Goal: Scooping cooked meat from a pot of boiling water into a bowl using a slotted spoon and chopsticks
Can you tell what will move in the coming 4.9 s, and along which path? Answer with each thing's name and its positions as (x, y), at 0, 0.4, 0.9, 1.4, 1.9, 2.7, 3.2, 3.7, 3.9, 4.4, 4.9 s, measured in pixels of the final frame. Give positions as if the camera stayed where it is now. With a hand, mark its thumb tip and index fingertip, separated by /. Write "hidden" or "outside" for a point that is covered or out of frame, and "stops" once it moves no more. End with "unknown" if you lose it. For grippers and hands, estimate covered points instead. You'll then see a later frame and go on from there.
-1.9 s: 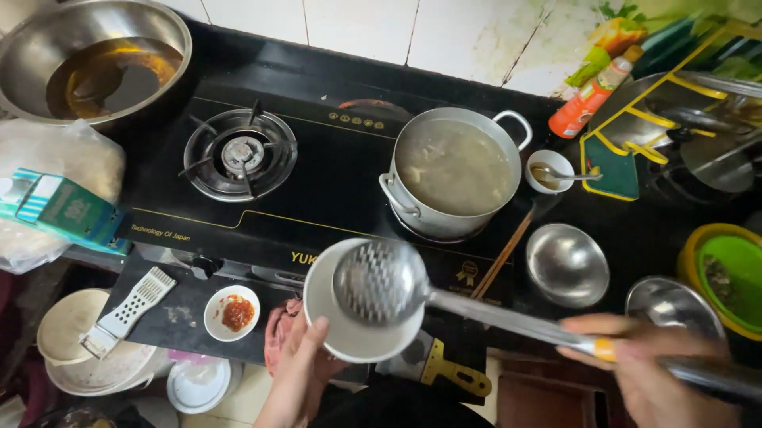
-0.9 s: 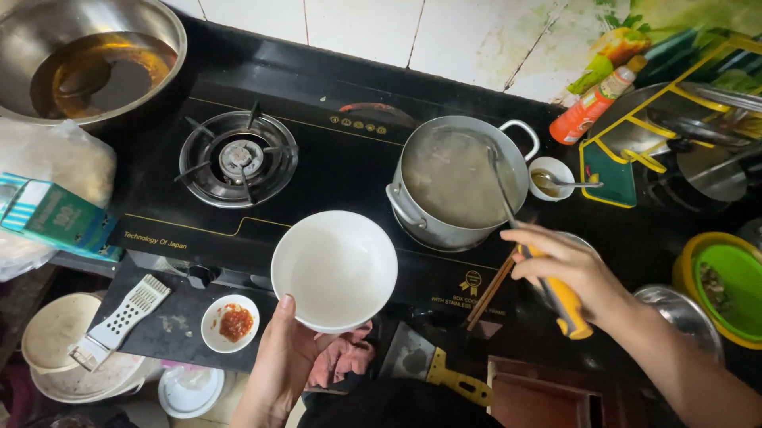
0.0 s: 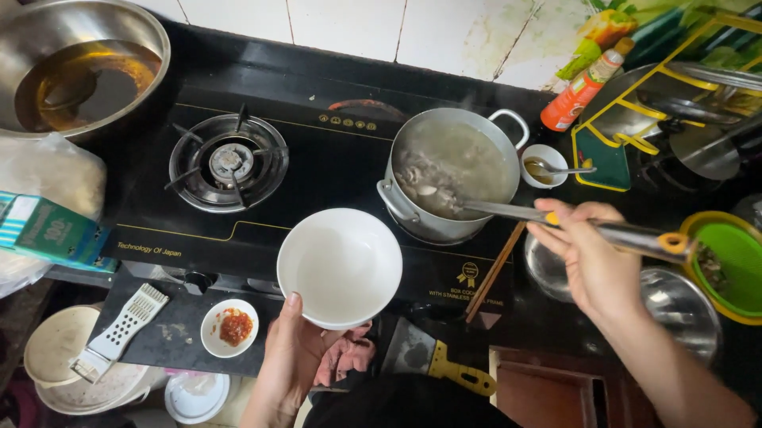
white ceramic bowl: (339, 269) (337, 270) (341, 265) (353, 251) (366, 235) (440, 147) (441, 136) (375, 169) (324, 200) (308, 248) (309, 275)
metal slotted spoon with yellow handle: (536, 215) (576, 204) (599, 177) (608, 170) (612, 166) (611, 180) (570, 229) (629, 142) (554, 209) (510, 208) (512, 205)
cooked meat pieces: (431, 184) (441, 182) (464, 150) (471, 139) (472, 137) (453, 112) (440, 136) (380, 167) (332, 198) (318, 244) (318, 271)
left hand: (293, 296)/(322, 275) (289, 297)/(314, 266) (293, 293)/(324, 267) (302, 273)/(335, 257) (324, 240)/(350, 242) (426, 132)/(428, 146) (397, 155)/(422, 151) (334, 193)/(357, 174) (280, 232)/(308, 204) (262, 284)/(292, 242) (243, 292)/(305, 260)
right hand: (563, 214)/(571, 220) (623, 194)/(644, 203) (675, 169)/(706, 178) (694, 158)/(721, 172) (692, 156)/(722, 175) (698, 191)/(734, 213) (582, 344)/(586, 367) (697, 206)/(675, 181) (567, 272)/(558, 266) (525, 245)/(532, 269) (532, 253)/(533, 269)

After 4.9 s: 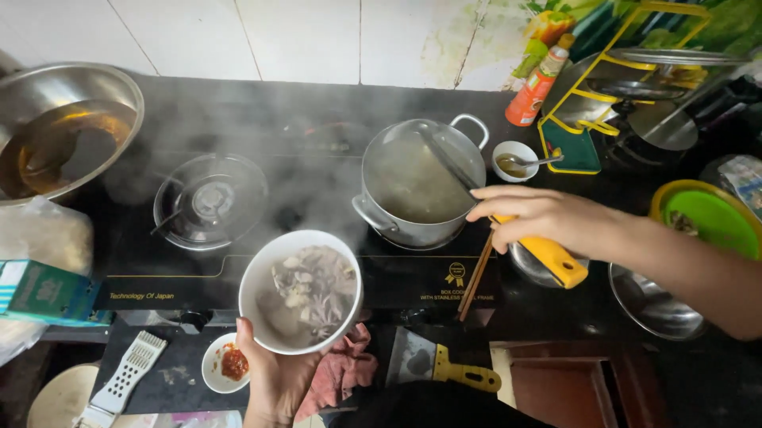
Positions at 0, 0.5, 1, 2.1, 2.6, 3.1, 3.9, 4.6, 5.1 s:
white ceramic bowl: (301, 292) (292, 293) (290, 291) (285, 271) (303, 269) (315, 257) (382, 202) (374, 199) (291, 232)
metal slotted spoon with yellow handle: (483, 199) (486, 201) (517, 148) (518, 164) (530, 167) (559, 149) (582, 136) (567, 137) (491, 216)
cooked meat pieces: (312, 289) (305, 290) (298, 291) (293, 268) (311, 267) (320, 261) (385, 198) (378, 200) (297, 235)
left hand: (238, 317)/(295, 279) (233, 324)/(288, 281) (217, 323)/(270, 270) (212, 301)/(280, 259) (240, 296)/(287, 251) (255, 273)/(290, 239) (335, 208)/(359, 197) (322, 233)/(354, 194) (238, 265)/(280, 228)
right hand: (509, 241)/(513, 255) (501, 229)/(506, 254) (521, 164)/(522, 170) (530, 144)/(524, 138) (570, 144)/(575, 138) (603, 127)/(607, 127) (701, 139)/(692, 132) (710, 157)/(689, 159) (503, 272)/(487, 274)

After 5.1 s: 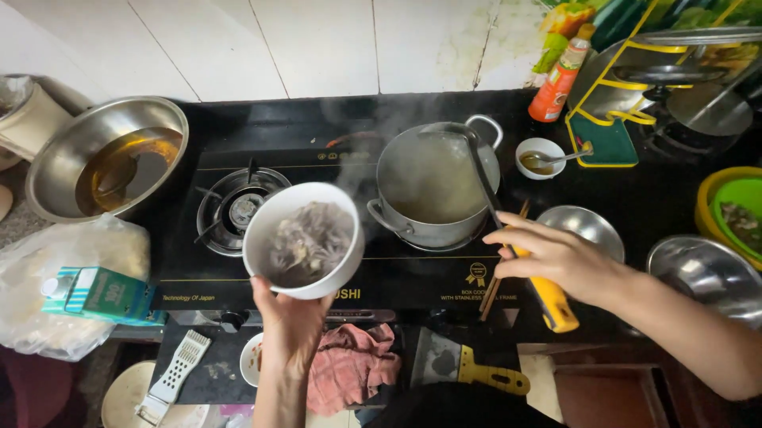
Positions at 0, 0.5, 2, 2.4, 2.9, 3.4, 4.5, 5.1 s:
white ceramic bowl: (304, 240) (292, 260) (305, 255) (313, 250) (337, 232) (344, 228) (312, 249) (306, 259)
metal slotted spoon with yellow handle: (500, 218) (487, 218) (543, 183) (558, 172) (583, 169) (560, 172) (509, 218) (496, 216)
cooked meat pieces: (310, 243) (300, 261) (310, 258) (318, 251) (342, 234) (347, 230) (315, 251) (308, 259)
left hand: (253, 271)/(296, 237) (245, 302)/(279, 255) (256, 298)/(288, 250) (260, 283)/(302, 249) (285, 261)/(326, 228) (295, 253)/(330, 218) (269, 286)/(303, 245) (261, 298)/(293, 258)
right hand: (514, 274)/(498, 276) (487, 253)/(480, 250) (584, 171)/(595, 176) (597, 158)/(614, 167) (620, 153)/(639, 162) (639, 179)/(663, 198) (523, 265)/(506, 256) (498, 253)/(493, 254)

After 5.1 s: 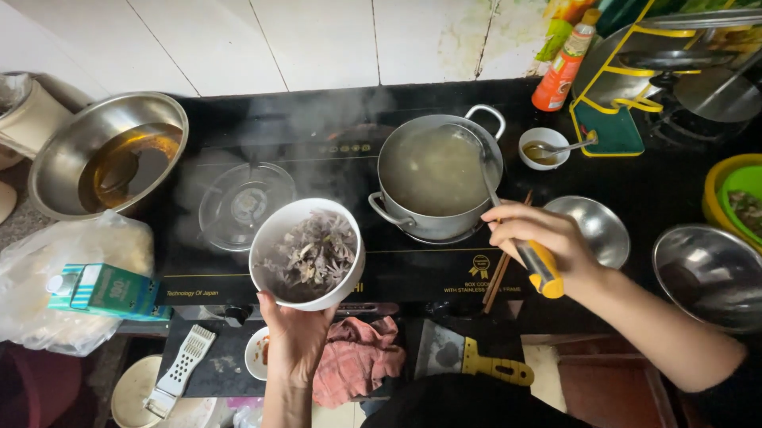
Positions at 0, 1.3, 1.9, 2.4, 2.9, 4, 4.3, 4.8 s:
white ceramic bowl: (307, 254) (315, 252) (318, 252) (322, 250) (330, 244) (330, 253) (323, 260) (320, 264)
metal slotted spoon with yellow handle: (499, 208) (532, 184) (559, 176) (559, 180) (576, 174) (536, 170) (514, 207) (499, 164)
cooked meat pieces: (310, 254) (316, 252) (322, 252) (324, 251) (334, 243) (332, 256) (325, 261) (323, 264)
left hand: (262, 294)/(294, 253) (270, 289)/(300, 249) (272, 290)/(307, 251) (277, 287)/(310, 246) (282, 282)/(316, 238) (281, 293)/(316, 247) (280, 297)/(312, 255) (278, 300)/(309, 260)
right hand: (502, 246)/(497, 246) (572, 172)/(589, 177) (587, 172)/(600, 185) (585, 174)/(596, 189) (607, 164)/(625, 177) (568, 190)/(585, 214) (539, 249)/(537, 258) (524, 186)/(497, 190)

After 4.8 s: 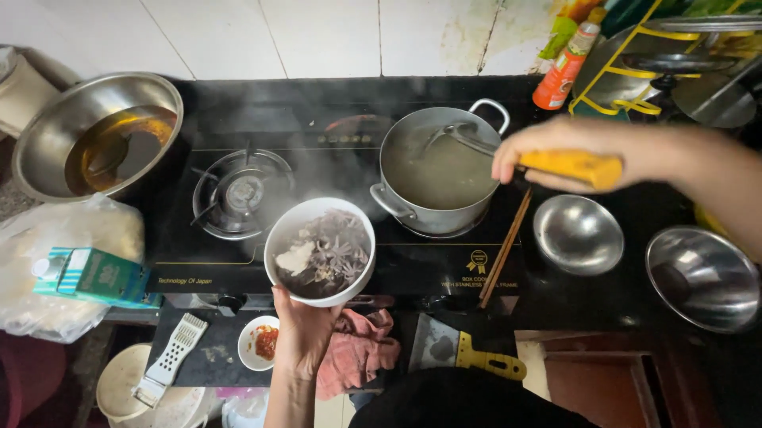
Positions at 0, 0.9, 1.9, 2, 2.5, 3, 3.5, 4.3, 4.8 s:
white ceramic bowl: (319, 252) (322, 256) (326, 254) (325, 254) (327, 250) (334, 246) (339, 241) (337, 248) (326, 254)
metal slotted spoon with yellow handle: (506, 155) (515, 116) (521, 141) (526, 142) (555, 137) (577, 137) (566, 143) (496, 241) (517, 184)
cooked meat pieces: (323, 252) (327, 255) (331, 254) (330, 254) (332, 251) (339, 246) (341, 244) (338, 248) (330, 255)
left hand: (277, 287)/(307, 248) (278, 289)/(308, 254) (282, 290)/(312, 252) (282, 289)/(312, 252) (282, 287)/(312, 246) (287, 279)/(320, 240) (293, 275)/(327, 235) (289, 287)/(323, 243) (276, 299)/(314, 247)
right hand: (530, 178)/(503, 181) (530, 110)/(501, 107) (544, 113)/(540, 112) (555, 115)/(550, 114) (594, 116)/(587, 111) (615, 120)/(613, 116) (667, 131)/(669, 108) (553, 288)/(554, 313) (545, 229)/(524, 243)

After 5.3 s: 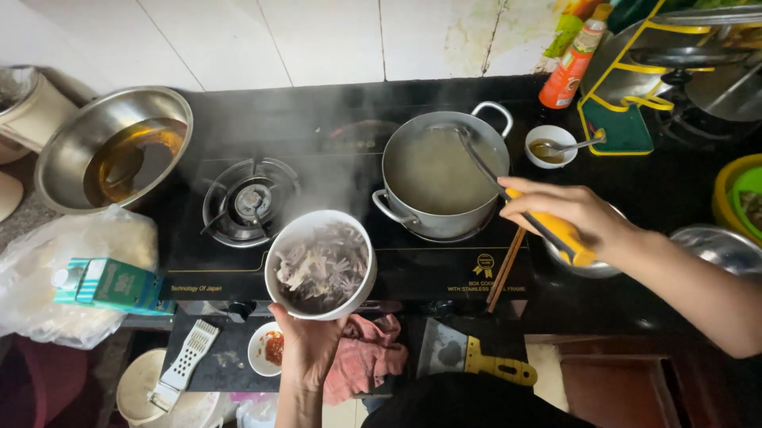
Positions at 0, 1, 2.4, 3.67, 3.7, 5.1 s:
white ceramic bowl: (320, 265) (327, 262) (342, 258) stops
metal slotted spoon with yellow handle: (506, 194) (538, 179) (575, 162) (527, 206) (522, 208) (531, 195)
cooked meat pieces: (321, 265) (328, 262) (345, 258) stops
left hand: (272, 310)/(307, 263) (278, 302)/(312, 258) (298, 292)/(327, 254) (306, 297)/(328, 259) (306, 298)/(327, 260) (326, 295)/(334, 282)
right hand: (531, 226)/(509, 214) (567, 176)/(566, 166) (608, 170)/(632, 166) (543, 259)/(541, 255) (544, 262)/(538, 257) (546, 194)/(561, 196)

